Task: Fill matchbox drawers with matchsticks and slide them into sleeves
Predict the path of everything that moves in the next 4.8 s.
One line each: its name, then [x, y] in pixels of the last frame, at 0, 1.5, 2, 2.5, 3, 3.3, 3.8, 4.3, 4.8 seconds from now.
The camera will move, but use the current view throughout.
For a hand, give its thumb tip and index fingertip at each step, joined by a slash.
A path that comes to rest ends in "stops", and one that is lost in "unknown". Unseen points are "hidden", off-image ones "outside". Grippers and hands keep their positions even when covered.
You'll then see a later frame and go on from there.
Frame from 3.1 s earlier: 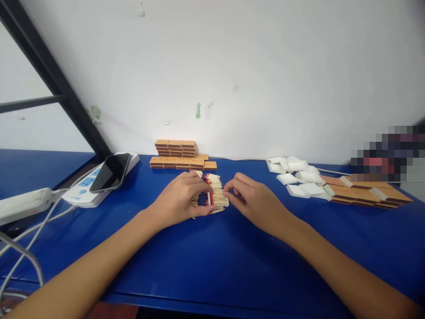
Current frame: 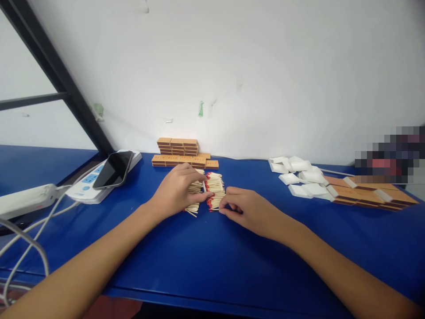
white matchbox drawer: [212, 185] [213, 185] [214, 187] [217, 192] [218, 192] [212, 180] [212, 184] stops
red-tipped matchstick: [216, 210] [217, 212] [217, 214] [220, 194] [219, 194] hidden hidden hidden hidden
left hand: [210, 194]/[209, 181] [213, 193]/[208, 182] [213, 196]/[210, 184] [216, 203]/[213, 188] [217, 204]/[214, 189] [209, 190]/[207, 179] [210, 192]/[207, 181] stops
right hand: [224, 208]/[222, 214] [226, 209]/[225, 214] [225, 209]/[225, 215] [227, 194]/[227, 198] [226, 195]/[226, 199] [228, 201]/[226, 205] [227, 208]/[226, 211] [226, 214]/[223, 215] [226, 213]/[228, 219]

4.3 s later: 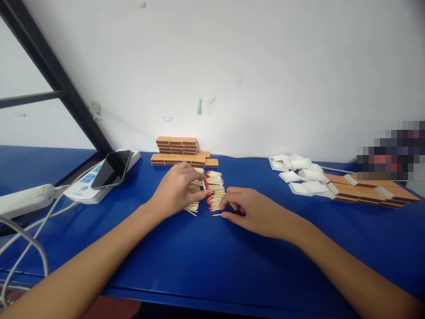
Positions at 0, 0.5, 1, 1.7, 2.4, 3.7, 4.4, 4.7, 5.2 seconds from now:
white matchbox drawer: [212, 183] [212, 184] [218, 192] [212, 180] [212, 183] [216, 187] [213, 184] [213, 185] [217, 190]
red-tipped matchstick: [218, 215] [219, 217] [222, 188] hidden hidden hidden hidden hidden hidden
red-tipped matchstick: hidden hidden [217, 211] [217, 211] [220, 214] [220, 189] hidden hidden hidden
red-tipped matchstick: hidden hidden hidden hidden hidden hidden [217, 209] [217, 212] [221, 191]
left hand: [209, 192]/[208, 180] [210, 193]/[208, 181] [216, 203]/[214, 188] [213, 187]/[207, 178] [210, 192]/[208, 181] [214, 198]/[212, 184] [211, 193]/[209, 181] [210, 193]/[209, 182] [216, 202]/[214, 186]
right hand: [226, 212]/[223, 213] [226, 212]/[228, 218] [229, 188]/[230, 193] [225, 203]/[219, 205] [228, 211]/[227, 213] [229, 191]/[229, 196] [225, 206]/[225, 212] [225, 206]/[227, 212] [228, 191]/[228, 195]

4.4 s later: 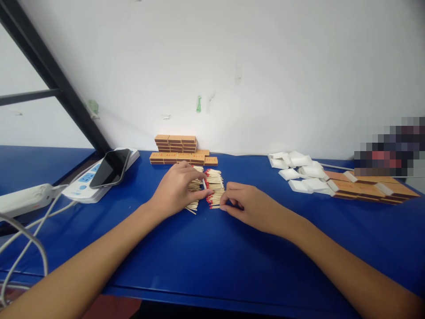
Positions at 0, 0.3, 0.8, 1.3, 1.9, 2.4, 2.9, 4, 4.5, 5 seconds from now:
white matchbox drawer: [212, 183] [212, 184] [217, 189] [217, 189] [217, 188] [211, 181] [211, 179] [211, 171] [214, 175] [208, 185]
orange matchbox sleeve: [203, 152] [203, 152] [203, 152] [203, 152] [203, 152] [203, 152] [203, 152] [229, 170] [231, 170] [218, 180]
red-tipped matchstick: [216, 207] [216, 210] [220, 189] [218, 191] hidden hidden hidden hidden hidden hidden
left hand: [210, 191]/[208, 180] [210, 191]/[208, 180] [215, 200]/[213, 184] [218, 200]/[214, 186] [214, 199]/[213, 185] [211, 192]/[207, 179] [209, 189]/[206, 176] [210, 179]/[205, 169] [213, 184]/[210, 170] [224, 197]/[213, 176]
right hand: [224, 204]/[225, 210] [224, 204]/[226, 210] [227, 189]/[227, 193] [226, 193]/[225, 196] [229, 182]/[229, 185] [214, 151]/[218, 155] [208, 148]/[214, 152] [232, 165]/[235, 173] [236, 164]/[236, 172] [226, 174]/[218, 173]

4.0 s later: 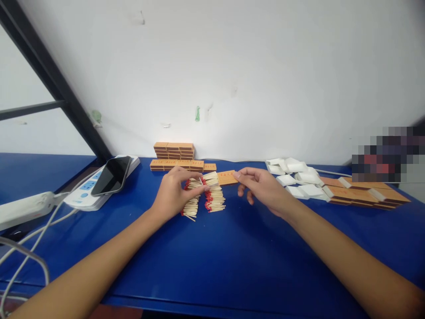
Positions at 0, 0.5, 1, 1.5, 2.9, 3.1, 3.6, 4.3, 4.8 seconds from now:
white matchbox drawer: [211, 179] [213, 183] [207, 193] hidden hidden hidden hidden hidden hidden
orange matchbox sleeve: [227, 178] [229, 178] [217, 189] [213, 187] [209, 163] stops
white matchbox drawer: [286, 180] [286, 180] [286, 180] [286, 180] [286, 180] [286, 180] [285, 180] [218, 201] [206, 180]
left hand: [210, 187]/[204, 176] [212, 191]/[209, 178] [223, 205]/[212, 184] [217, 194]/[212, 176] [168, 169]/[153, 158] [171, 165]/[155, 150] [182, 165]/[181, 157] [217, 209]/[222, 192] [208, 188]/[203, 175]
right hand: [230, 173]/[234, 180] [234, 173]/[234, 179] [225, 182]/[217, 181] [218, 195]/[211, 178] [211, 169]/[212, 160] [223, 164]/[223, 160] [277, 179]/[284, 183] [235, 200]/[227, 208] [225, 203]/[224, 204]

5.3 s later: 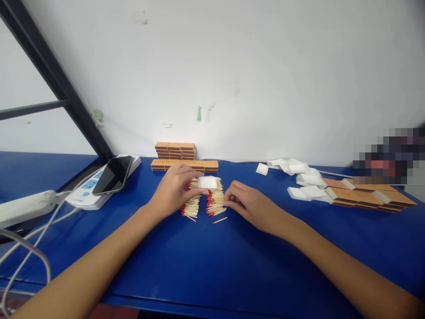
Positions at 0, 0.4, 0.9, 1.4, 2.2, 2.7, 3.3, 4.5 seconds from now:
white matchbox drawer: [208, 183] [208, 184] [209, 185] [223, 197] [212, 185] [216, 192] [223, 198] [213, 185]
red-tipped matchstick: [220, 221] [221, 222] [220, 225] [222, 196] hidden hidden hidden hidden
red-tipped matchstick: hidden hidden hidden hidden [220, 216] [228, 194] [223, 197] hidden
left hand: [212, 191]/[206, 176] [207, 194]/[206, 176] [211, 195]/[207, 177] [223, 210]/[220, 189] [217, 196]/[209, 178] [223, 205]/[215, 186] [230, 213]/[222, 190] [219, 198]/[209, 180]
right hand: [227, 200]/[228, 205] [228, 216]/[230, 221] [227, 217]/[230, 225] [230, 195]/[230, 199] [227, 212]/[230, 218] [237, 192]/[237, 198] [231, 196]/[231, 199] [228, 212]/[228, 215]

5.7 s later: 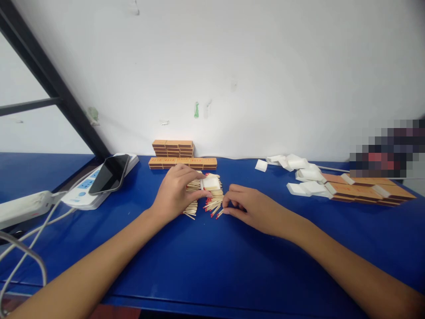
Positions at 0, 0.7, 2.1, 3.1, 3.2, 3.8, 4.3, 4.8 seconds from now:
white matchbox drawer: [211, 183] [210, 185] [211, 185] [213, 185] [212, 186] [212, 187] [222, 195] [211, 182]
red-tipped matchstick: [220, 214] [230, 216] [231, 218] hidden hidden hidden hidden hidden
red-tipped matchstick: hidden hidden hidden [217, 213] [218, 213] [225, 198] [222, 190] hidden
left hand: [217, 196]/[206, 178] [218, 197]/[207, 179] [220, 197]/[208, 181] [220, 198]/[209, 180] [221, 199]/[209, 181] [219, 201]/[209, 182] [231, 210]/[219, 188] [218, 194]/[207, 176]
right hand: [227, 209]/[226, 211] [238, 208]/[244, 214] [237, 212]/[239, 219] [222, 210]/[218, 213] [221, 210]/[219, 213] [229, 195]/[230, 199] [225, 190]/[227, 193] [226, 202]/[224, 205]

